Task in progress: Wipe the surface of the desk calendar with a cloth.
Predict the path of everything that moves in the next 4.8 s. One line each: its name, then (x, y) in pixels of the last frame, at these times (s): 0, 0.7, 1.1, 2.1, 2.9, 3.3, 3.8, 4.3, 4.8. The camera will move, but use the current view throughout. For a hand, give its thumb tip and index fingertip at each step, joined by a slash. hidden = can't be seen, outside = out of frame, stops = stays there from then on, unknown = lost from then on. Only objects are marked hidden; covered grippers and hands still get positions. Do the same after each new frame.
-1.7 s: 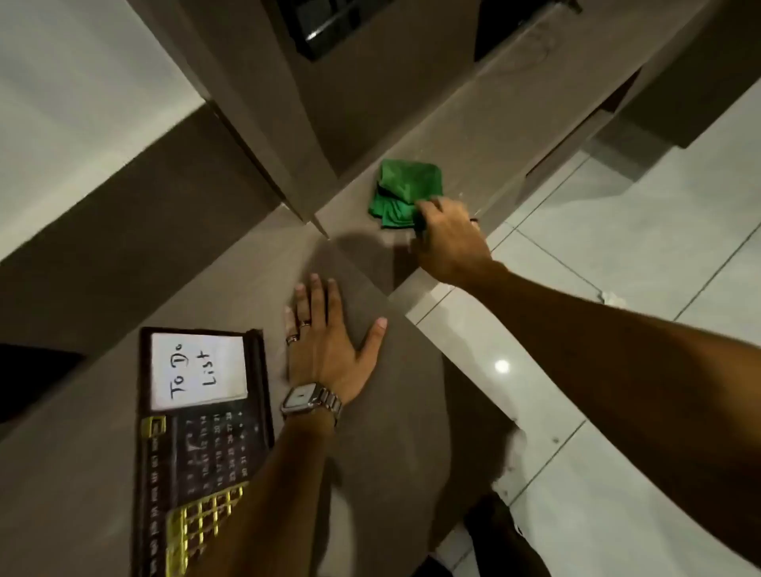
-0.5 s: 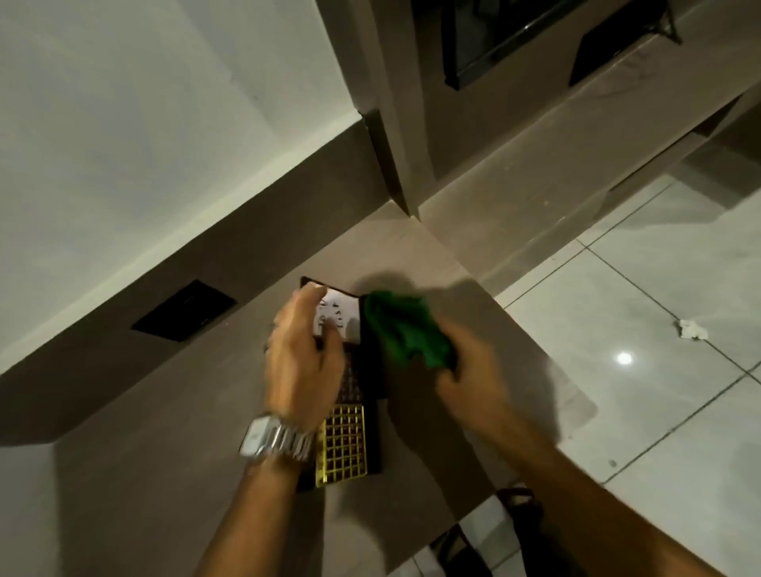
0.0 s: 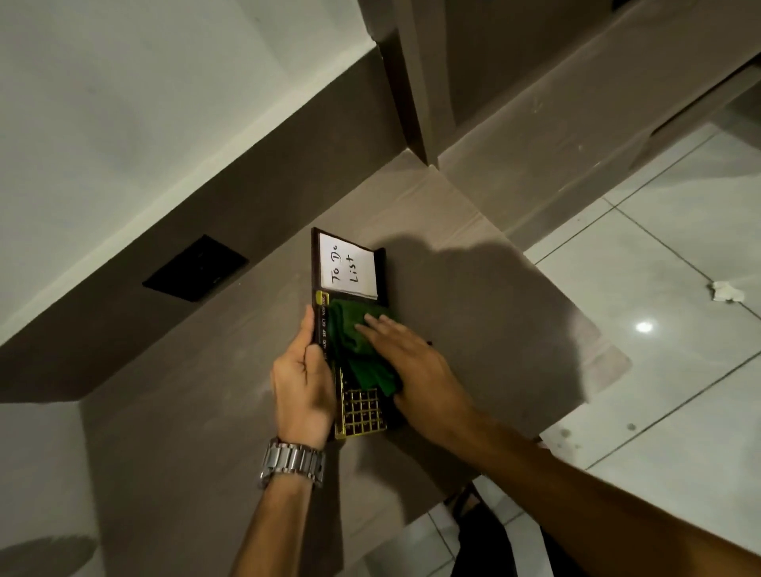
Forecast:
green cloth: (360, 344) (347, 352) (342, 323) (358, 335) (368, 302) (353, 285) (355, 294) (353, 282) (367, 338)
brown and gold desk calendar: (350, 335) (351, 333) (354, 336) (356, 332) (361, 333) (361, 334) (363, 331) (359, 327) (364, 321)
right hand: (391, 373)/(363, 316) (384, 391)/(351, 329) (379, 364)/(360, 301) (393, 361)/(368, 314) (372, 328)/(371, 285) (369, 298)/(354, 268) (360, 296)/(360, 251) (364, 282)/(364, 245) (375, 342)/(357, 313)

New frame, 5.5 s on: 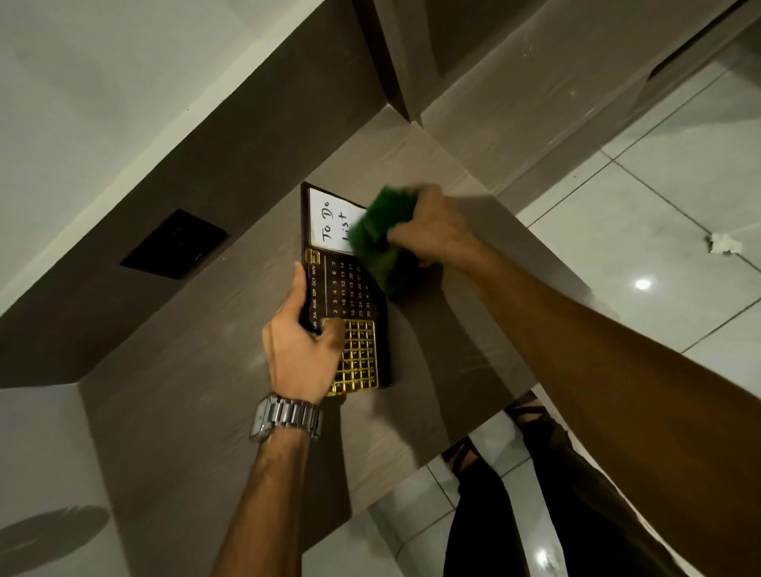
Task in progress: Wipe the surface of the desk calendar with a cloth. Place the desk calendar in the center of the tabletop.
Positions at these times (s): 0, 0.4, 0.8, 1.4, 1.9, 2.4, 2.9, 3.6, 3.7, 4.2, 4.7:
green cloth: (385, 236) (388, 271) (383, 268) (370, 302) (357, 214) (361, 228) (336, 171) (404, 279) (412, 251) (483, 90) (468, 130)
left hand: (340, 318)/(294, 260) (340, 318)/(298, 258) (339, 319)/(297, 257) (301, 290)/(303, 259) (301, 275)/(352, 285) (307, 276)/(338, 306) (321, 274)/(314, 298) (349, 283)/(307, 253) (349, 287)/(307, 254) (488, 182)/(430, 149) (495, 182)/(433, 160)
right hand: (390, 237)/(401, 216) (395, 274)/(399, 270) (382, 271)/(390, 256) (380, 301)/(358, 273) (365, 225)/(368, 195) (365, 229)/(372, 202) (338, 171)/(352, 147) (403, 277)/(401, 254) (411, 252)/(416, 231) (501, 105)/(497, 69) (475, 157)/(465, 136)

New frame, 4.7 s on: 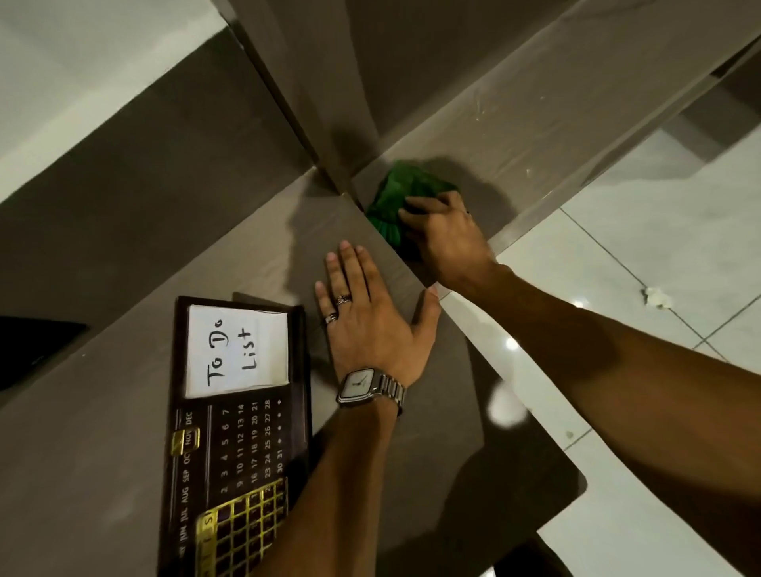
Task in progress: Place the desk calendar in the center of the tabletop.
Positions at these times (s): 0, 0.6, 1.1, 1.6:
brown and gold desk calendar: (238, 443) (238, 443) (240, 437) (152, 462)
left hand: (432, 287)/(358, 248) (356, 374)/(297, 310) outside outside
right hand: (413, 236)/(401, 208) (289, 251)/(276, 239) (182, 314)/(185, 333) (187, 386)/(183, 399)

